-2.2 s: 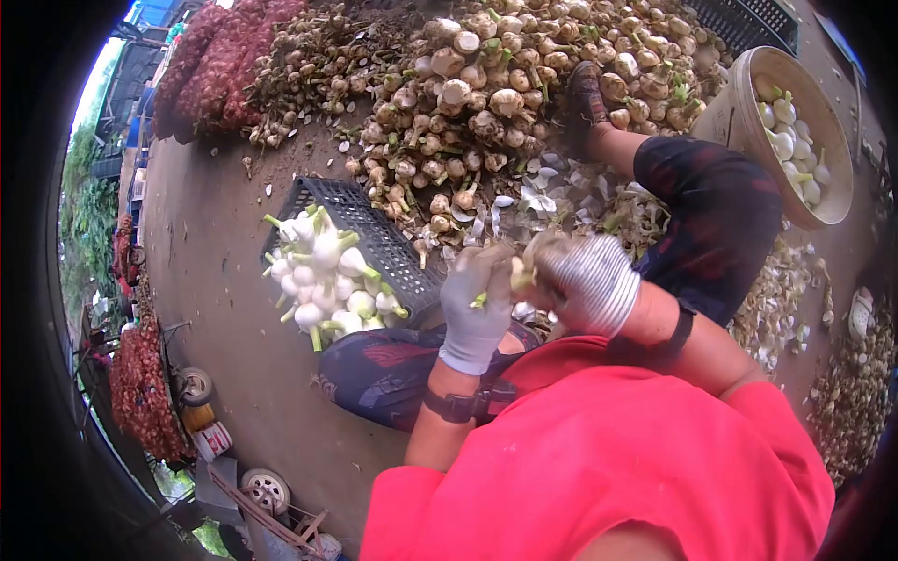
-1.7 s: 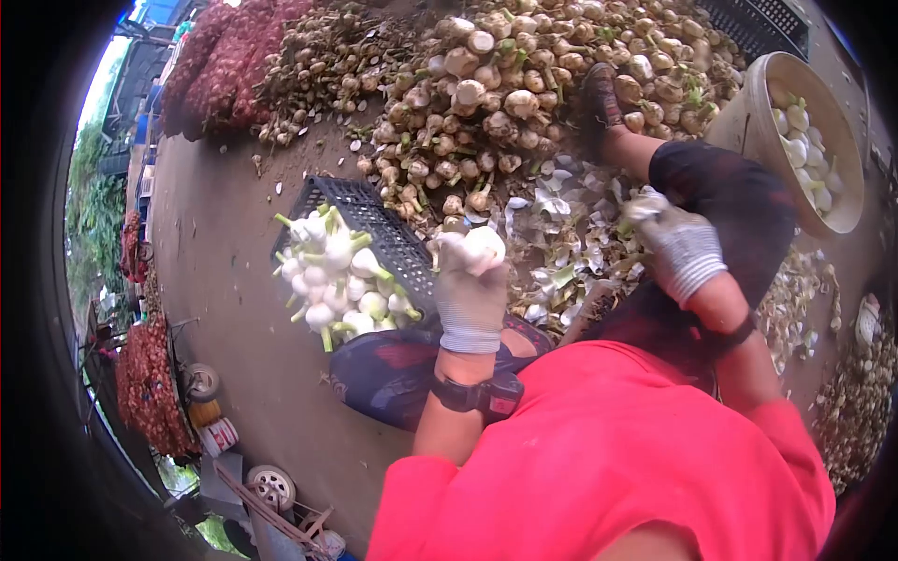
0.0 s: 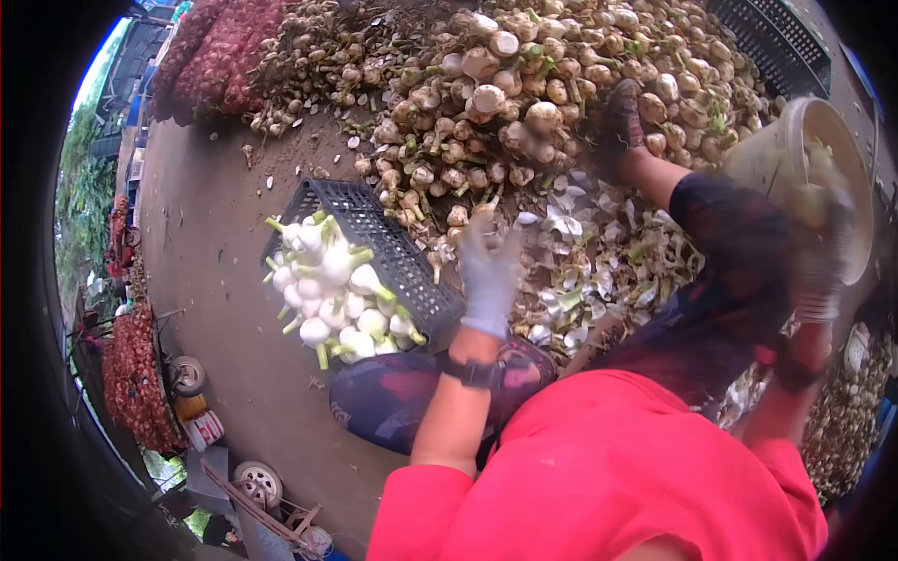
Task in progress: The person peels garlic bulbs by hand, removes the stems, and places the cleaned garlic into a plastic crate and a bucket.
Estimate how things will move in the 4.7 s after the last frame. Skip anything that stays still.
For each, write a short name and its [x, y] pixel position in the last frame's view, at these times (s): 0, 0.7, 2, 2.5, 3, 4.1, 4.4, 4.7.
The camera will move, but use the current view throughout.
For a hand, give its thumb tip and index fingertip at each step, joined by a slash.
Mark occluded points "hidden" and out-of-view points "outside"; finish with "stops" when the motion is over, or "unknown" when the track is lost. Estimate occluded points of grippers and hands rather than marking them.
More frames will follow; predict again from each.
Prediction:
garlic bulb with green stem: [483, 216] [536, 275] [532, 345] [606, 267] hidden hidden hidden hidden
garlic bulb with green stem: hidden hidden hidden hidden hidden [593, 371] [591, 361] [633, 354]
left hand: [522, 236]/[494, 214] [541, 288]/[531, 245] [513, 362]/[528, 342] [586, 298]/[598, 282] [467, 221]/[466, 204] [587, 379]/[607, 346] [555, 335]/[589, 325] [613, 381]/[618, 312]
right hand: [805, 218]/[822, 185] [548, 249]/[544, 262] [616, 386]/[612, 372] [640, 318]/[620, 278] [743, 199]/[726, 157] [619, 355]/[603, 359] [635, 384]/[619, 385] [664, 373]/[646, 387]

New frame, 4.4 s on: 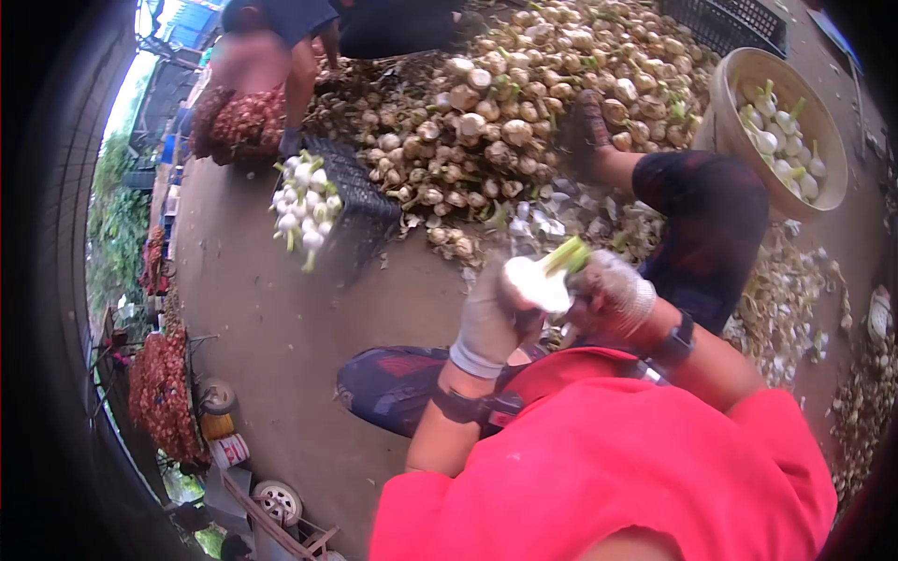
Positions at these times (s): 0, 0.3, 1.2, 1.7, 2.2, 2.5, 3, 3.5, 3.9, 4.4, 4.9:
garlic bulb with green stem: [528, 279] [554, 260] [509, 258] hidden hidden hidden hidden hidden hidden hidden hidden
garlic bulb with green stem: hidden hidden hidden hidden [482, 234] [517, 258] [541, 276] [532, 242] [534, 269] [487, 235] [578, 177]
left hand: [497, 261]/[532, 259] [531, 274]/[542, 235] [486, 235]/[501, 207] [455, 238]/[451, 244] [483, 237]/[479, 226] [531, 275]/[505, 227] [547, 292]/[538, 247] [492, 248]/[502, 247] [518, 246]/[525, 252] [450, 225]/[476, 219] [540, 158]/[553, 148]
right hand: [565, 290]/[552, 294] [591, 279]/[576, 292] [601, 267]/[574, 204] [807, 132]/[804, 96] [537, 183]/[546, 192] [533, 231]/[530, 251] [560, 265]/[556, 284] [549, 265]/[528, 261] [553, 260]/[557, 246] [605, 237]/[593, 203] [588, 194]/[564, 149]

